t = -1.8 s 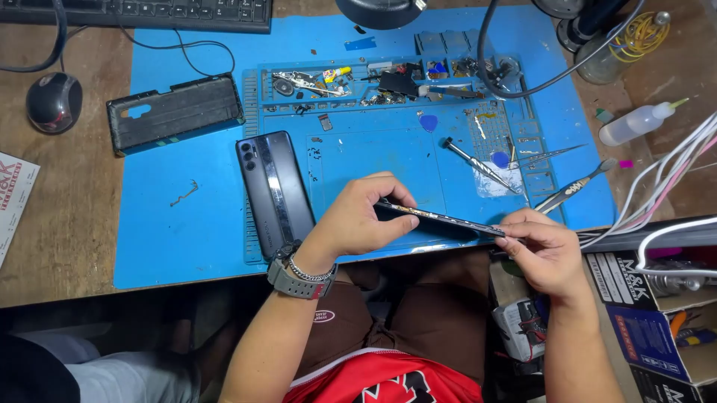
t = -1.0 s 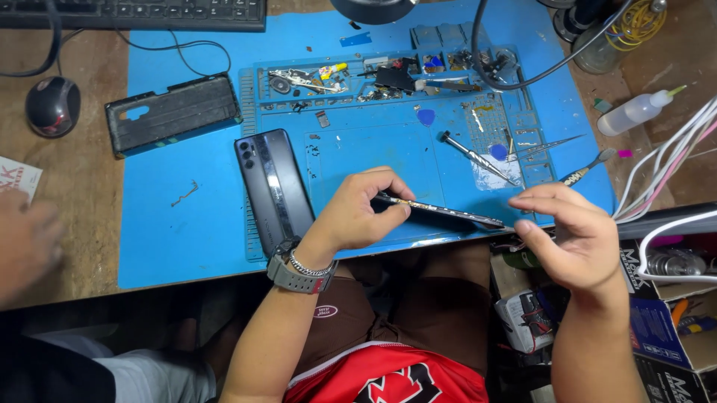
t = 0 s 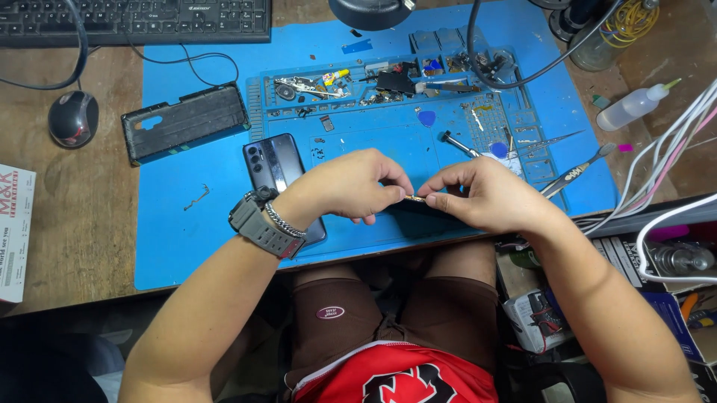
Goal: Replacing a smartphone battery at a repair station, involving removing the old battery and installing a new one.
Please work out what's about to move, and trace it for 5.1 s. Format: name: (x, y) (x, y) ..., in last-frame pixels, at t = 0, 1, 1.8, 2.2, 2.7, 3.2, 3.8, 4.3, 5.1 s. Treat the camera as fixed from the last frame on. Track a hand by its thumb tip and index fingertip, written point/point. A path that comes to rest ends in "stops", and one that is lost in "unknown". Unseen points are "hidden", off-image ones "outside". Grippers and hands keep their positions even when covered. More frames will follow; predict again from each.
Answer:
left hand: (392, 191)/(405, 200) (408, 190)/(395, 203) (400, 189)/(401, 200) (407, 192)/(402, 199) (414, 195)/(402, 198) (409, 193)/(400, 198) stops

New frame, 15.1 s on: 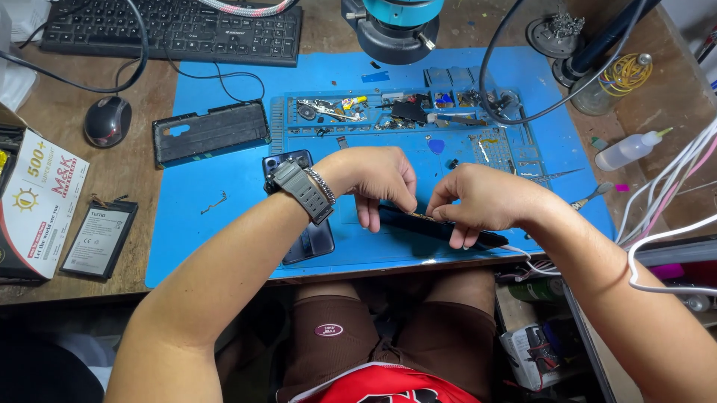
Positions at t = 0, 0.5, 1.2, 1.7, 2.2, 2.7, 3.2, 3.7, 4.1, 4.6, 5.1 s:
opened smartphone with exposed battery: (437, 226) (436, 226) (438, 226) (437, 229) (441, 240) (439, 247) (437, 251) stops
left hand: (407, 211)/(410, 215) (409, 211)/(409, 215) (407, 211)/(409, 215) (410, 216)/(410, 217) (400, 232)/(405, 239) (401, 248)/(397, 257) (402, 257)/(395, 267) (405, 263)/(393, 271) stops
right hand: (441, 217)/(432, 222) (440, 216)/(432, 223) (448, 209)/(441, 211) (465, 244)/(451, 232) (470, 257)/(456, 242) (465, 271)/(454, 251) (465, 280)/(453, 251) stops

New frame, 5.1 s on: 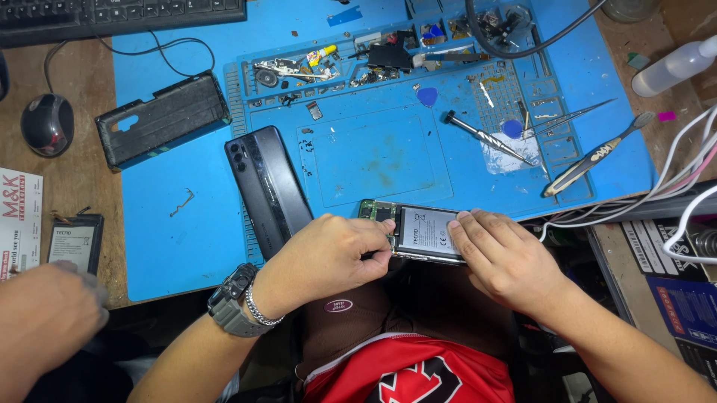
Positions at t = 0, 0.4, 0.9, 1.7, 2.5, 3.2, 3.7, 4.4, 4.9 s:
opened smartphone with exposed battery: (429, 233) (429, 230) (435, 223) (436, 216) (432, 229) stops
left hand: (393, 256)/(377, 266) (390, 250)/(379, 256) (389, 231)/(383, 236) (394, 214)/(386, 216) (388, 249)/(384, 258) (387, 254)/(381, 262) stops
right hand: (466, 254)/(453, 225) (473, 249)/(455, 224) (486, 230)/(460, 208) (470, 217)/(460, 203) (469, 251)/(455, 224) (466, 248)/(436, 232) (473, 245)/(440, 229) (473, 243)/(438, 227) (474, 242)/(436, 225)

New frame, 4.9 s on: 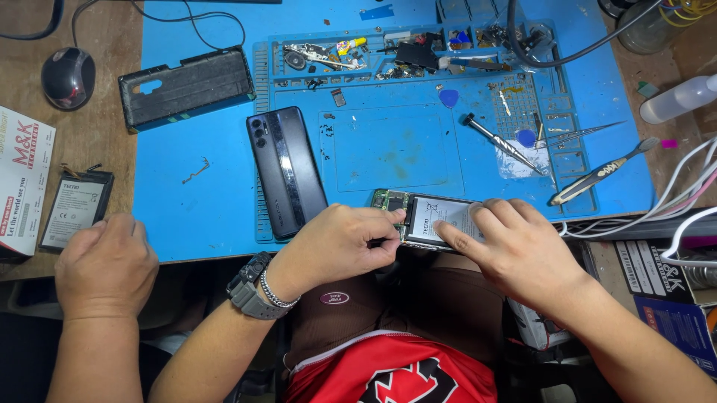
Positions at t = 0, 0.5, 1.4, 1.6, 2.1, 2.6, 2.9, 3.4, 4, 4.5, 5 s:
right hand: (476, 243)/(441, 222) (477, 243)/(441, 222) (477, 244)/(447, 223) (477, 243)/(446, 221) (480, 242)/(443, 223) (480, 240)/(447, 225) (492, 243)/(446, 225) stops

